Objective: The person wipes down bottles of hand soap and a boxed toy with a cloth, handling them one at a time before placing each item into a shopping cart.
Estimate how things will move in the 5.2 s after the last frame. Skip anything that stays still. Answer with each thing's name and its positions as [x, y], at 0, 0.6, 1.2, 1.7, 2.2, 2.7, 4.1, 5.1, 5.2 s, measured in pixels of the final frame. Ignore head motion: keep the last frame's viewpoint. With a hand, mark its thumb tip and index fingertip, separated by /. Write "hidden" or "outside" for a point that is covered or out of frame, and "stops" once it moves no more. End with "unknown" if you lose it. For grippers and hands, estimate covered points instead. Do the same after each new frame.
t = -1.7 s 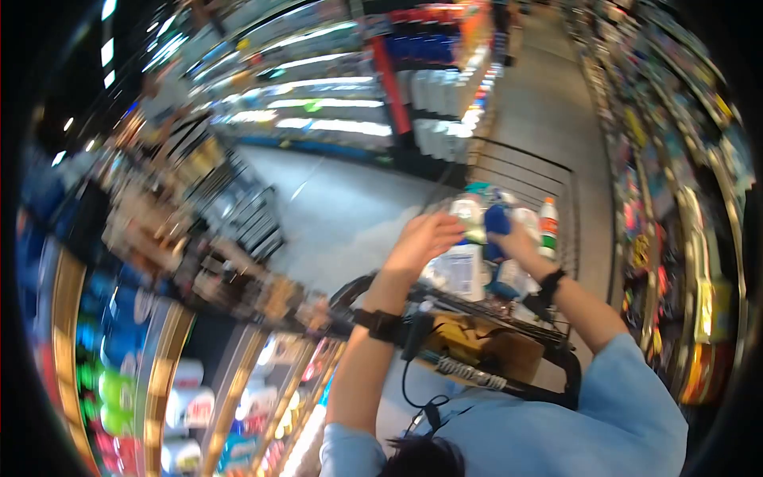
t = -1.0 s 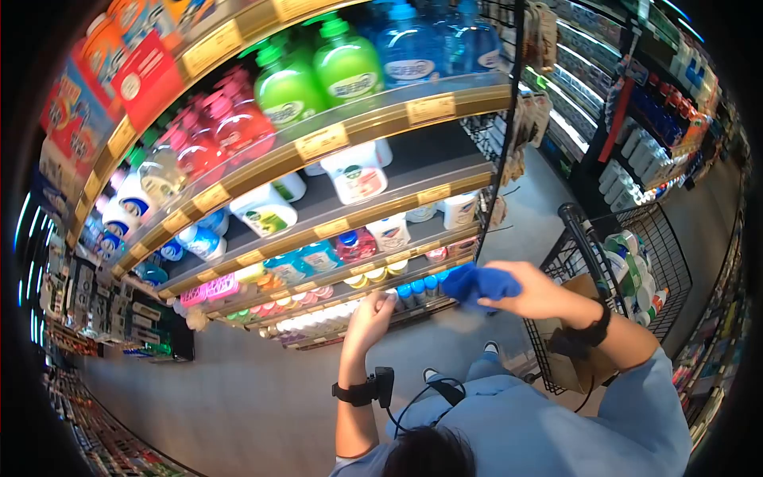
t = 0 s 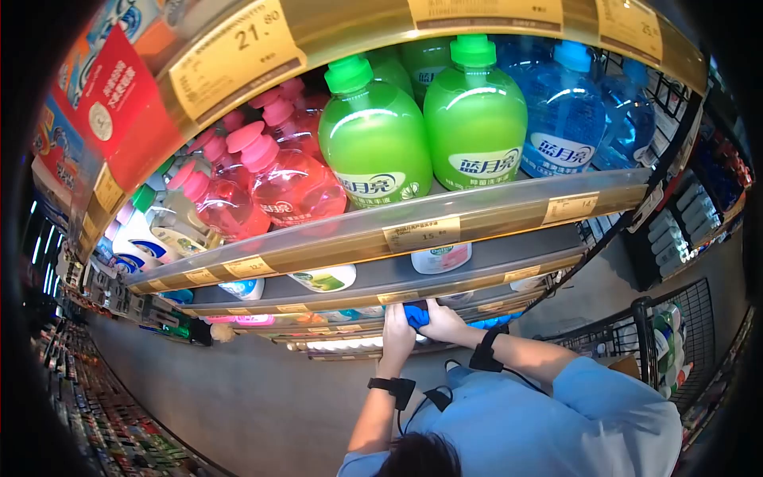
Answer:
blue cloth: [416, 314] [415, 317] [428, 331] [478, 336] [351, 368] [398, 350] [417, 358] hidden hidden
pink soap bottle with blue pump: hidden hidden [414, 322] [380, 355] [344, 318] [354, 370] [437, 413] hidden hidden
left hand: [403, 320]/[401, 297] [403, 322]/[402, 305] [409, 329]/[406, 310] [355, 357]/[370, 323] [357, 362]/[351, 333] [306, 373]/[330, 336] [433, 452]/[428, 432] unknown
right hand: [416, 327]/[427, 297] [425, 325]/[433, 296] [435, 331]/[427, 301] [439, 357]/[444, 308] [368, 384]/[339, 376] [382, 401]/[381, 350] [412, 404]/[401, 372] unknown

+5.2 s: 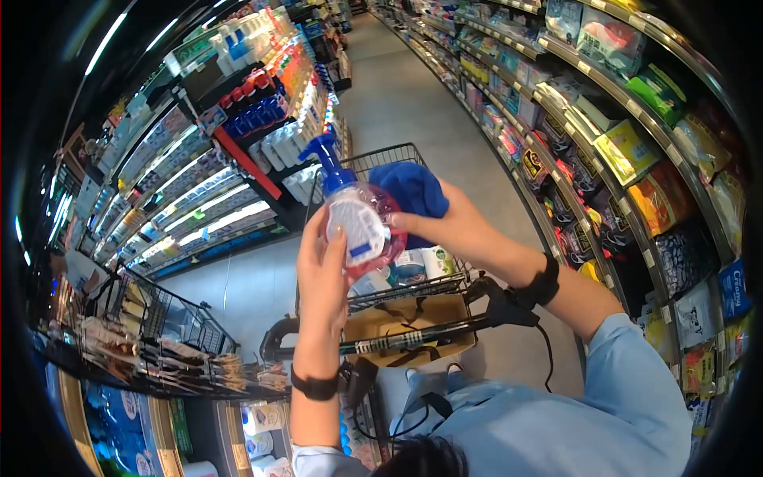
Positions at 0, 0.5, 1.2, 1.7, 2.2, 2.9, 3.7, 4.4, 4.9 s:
blue cloth: [411, 193] [422, 205] [416, 193] [423, 279] [359, 445] outside outside outside outside
pink soap bottle with blue pump: [360, 224] [401, 221] [411, 240] stops
left hand: [341, 232]/[336, 209] [394, 217]/[391, 216] [391, 200]/[400, 206] [356, 335]/[353, 320] outside outside outside outside outside
right hand: [392, 223]/[391, 192] [415, 210]/[427, 208] [415, 189]/[418, 187] [427, 298]/[416, 273] [374, 449]/[357, 440] outside outside outside outside

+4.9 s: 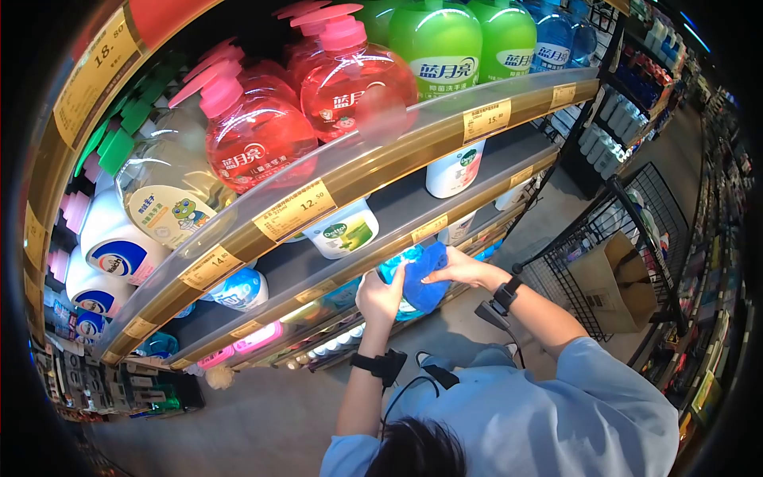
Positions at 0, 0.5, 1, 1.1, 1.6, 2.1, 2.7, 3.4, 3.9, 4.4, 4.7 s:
blue cloth: [426, 277] [515, 280] [612, 252] [633, 253] [677, 271] [717, 258] [709, 198] [683, 225] [702, 228] [661, 249] [680, 232]
teal soap bottle with white pump: [402, 284] [449, 328] [561, 327] [585, 325] [635, 247] [656, 225] [669, 207] [679, 231] [698, 211] [650, 234] [667, 247]
left hand: [399, 268]/[381, 264] [448, 301]/[449, 294] [586, 267]/[577, 247] [610, 268]/[602, 244] [638, 220]/[659, 242] [665, 185]/[675, 205] [676, 162]/[677, 177] [703, 226]/[702, 205] [699, 224]/[706, 200] [659, 237]/[650, 219] [678, 225]/[672, 222]
right hand: [426, 285]/[416, 265] [518, 286]/[512, 271] [607, 284]/[615, 252] [626, 282]/[636, 251] [676, 293]/[678, 273] [714, 264]/[716, 257] [706, 206]/[706, 196] [683, 226]/[675, 222] [699, 220]/[694, 216] [663, 245]/[659, 247] [683, 232]/[679, 232]

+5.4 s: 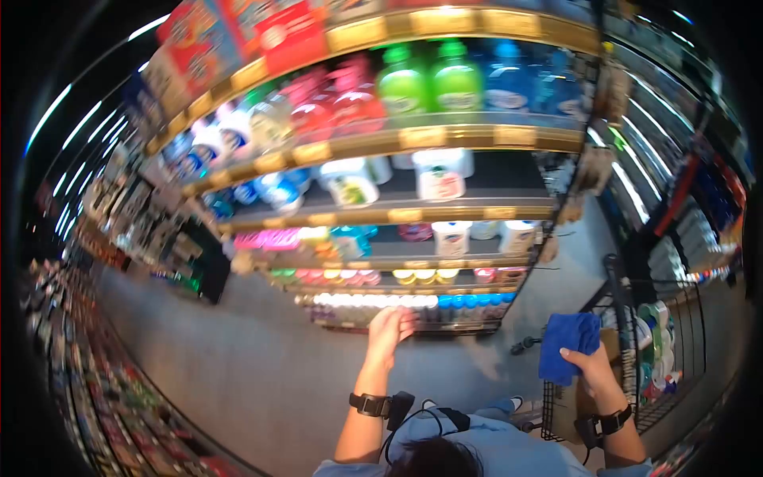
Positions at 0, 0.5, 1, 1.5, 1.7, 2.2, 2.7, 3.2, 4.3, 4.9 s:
blue cloth: [569, 346] [394, 346] [345, 280] [326, 253] [321, 245] [317, 248] [317, 249] [313, 252] [330, 309] [435, 431]
yellow boxed duck toy: [318, 241] [318, 241] [318, 241] [318, 241] [318, 241] [312, 248] [311, 248] [313, 244] [325, 284] [414, 413]
left hand: [403, 308]/[411, 313] [318, 359]/[325, 362] [293, 285]/[300, 287] [289, 251]/[287, 244] [295, 250]/[293, 241] [310, 252]/[303, 237] [306, 254]/[302, 238] [305, 256]/[300, 239] [310, 309]/[312, 269] [394, 428]/[433, 394]
right hand: [564, 354]/[566, 332] [393, 348]/[394, 339] [349, 279]/[345, 274] [329, 258]/[332, 244] [323, 254]/[328, 236] [322, 253]/[322, 237] [318, 255]/[322, 239] [313, 255]/[322, 235] [331, 315]/[342, 296] [416, 441]/[442, 423]

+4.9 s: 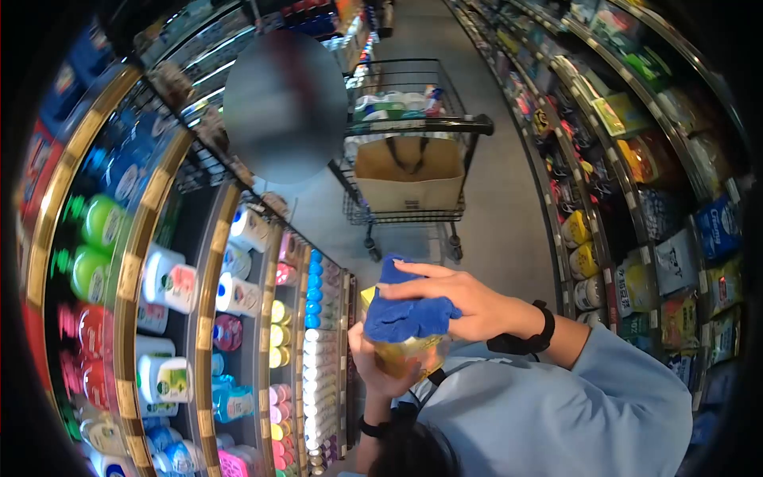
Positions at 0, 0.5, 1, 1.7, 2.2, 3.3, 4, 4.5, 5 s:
blue cloth: [408, 308] [412, 265] [430, 113] [424, 73] [420, 54] [419, 6] [423, 15] [408, 38] [451, 88]
yellow boxed duck toy: [403, 341] [385, 232] [328, 181] [354, 103] [378, 50] [396, 29] [393, 41] [395, 54] [430, 95]
left hand: [420, 360]/[375, 319] [358, 247]/[391, 235] [293, 180]/[335, 161] [307, 112]/[321, 96] [375, 46]/[347, 39] [386, 44]/[361, 21] [375, 36]/[389, 41] [384, 49]/[398, 55] [424, 88]/[429, 98]
right hand: [424, 328]/[397, 300] [429, 290]/[405, 265] [423, 128]/[421, 114] [392, 83]/[377, 95] [402, 55]/[389, 59] [419, 11]/[420, 14] [431, 15]/[425, 20] [407, 49]/[407, 40] [441, 83]/[443, 88]

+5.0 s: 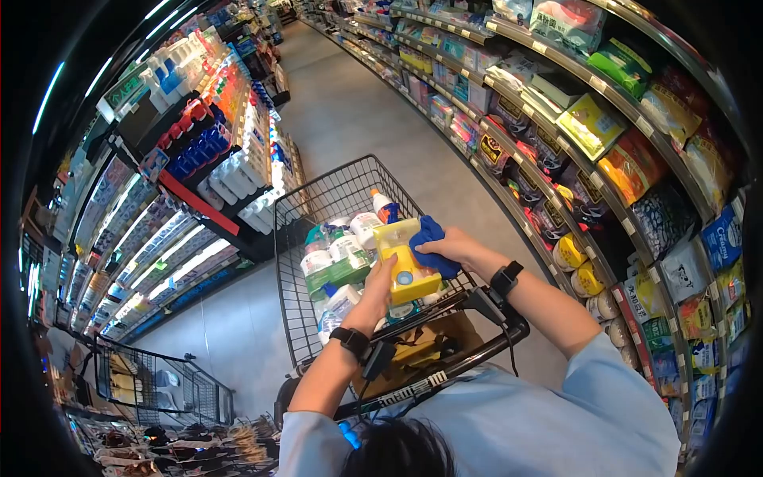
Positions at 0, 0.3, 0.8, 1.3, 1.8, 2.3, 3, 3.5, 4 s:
blue cloth: [434, 246] [441, 245] [416, 274] [382, 475] outside outside outside outside [450, 364]
left hand: [393, 254]/[401, 255] [414, 264]/[408, 263] [414, 302]/[397, 288] outside outside outside outside outside [342, 409]/[337, 405]
right hand: [420, 247]/[421, 245] [432, 248]/[436, 244] [413, 272]/[398, 261] outside/[366, 457] outside outside outside outside [455, 367]/[460, 356]

